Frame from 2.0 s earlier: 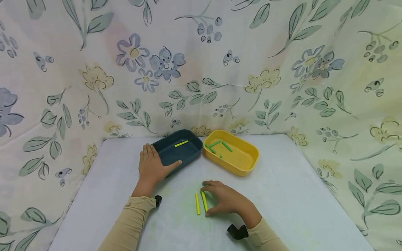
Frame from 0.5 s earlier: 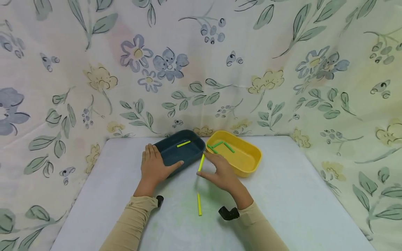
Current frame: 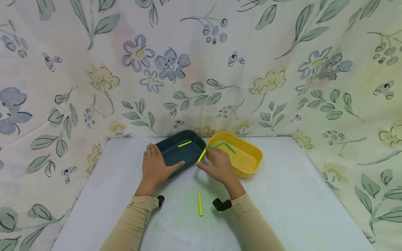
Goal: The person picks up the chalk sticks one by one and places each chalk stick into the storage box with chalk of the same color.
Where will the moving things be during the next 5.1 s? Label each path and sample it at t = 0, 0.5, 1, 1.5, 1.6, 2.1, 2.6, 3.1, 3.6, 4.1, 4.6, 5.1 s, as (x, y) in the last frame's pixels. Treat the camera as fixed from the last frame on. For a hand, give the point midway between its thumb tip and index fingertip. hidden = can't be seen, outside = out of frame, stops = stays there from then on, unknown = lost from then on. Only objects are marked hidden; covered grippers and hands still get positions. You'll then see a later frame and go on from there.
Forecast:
yellow chalk stick: (202, 155) (199, 150) (197, 152) (189, 148) stops
right hand: (200, 156) (198, 150) (196, 150) (197, 153) (198, 154) (198, 162) (199, 177) (198, 193) (198, 207) stops

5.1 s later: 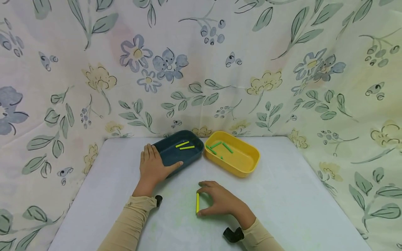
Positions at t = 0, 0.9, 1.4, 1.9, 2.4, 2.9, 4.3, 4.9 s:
yellow chalk stick: (198, 203) (197, 198) (201, 181) (203, 170) (203, 164) (202, 157) (198, 152) (197, 151)
right hand: (196, 205) (196, 199) (200, 182) (202, 170) (201, 165) (201, 158) (198, 153) (196, 152)

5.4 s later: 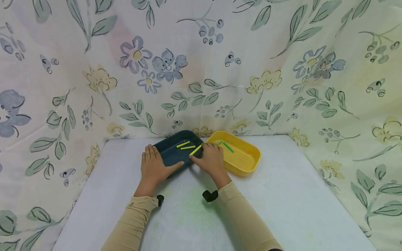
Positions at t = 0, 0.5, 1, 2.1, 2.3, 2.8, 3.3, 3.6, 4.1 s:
yellow chalk stick: (196, 150) (195, 150) (188, 149) stops
right hand: (195, 151) (195, 151) (195, 151) (200, 151) (204, 151) (209, 153) (216, 159) (222, 160) (230, 161)

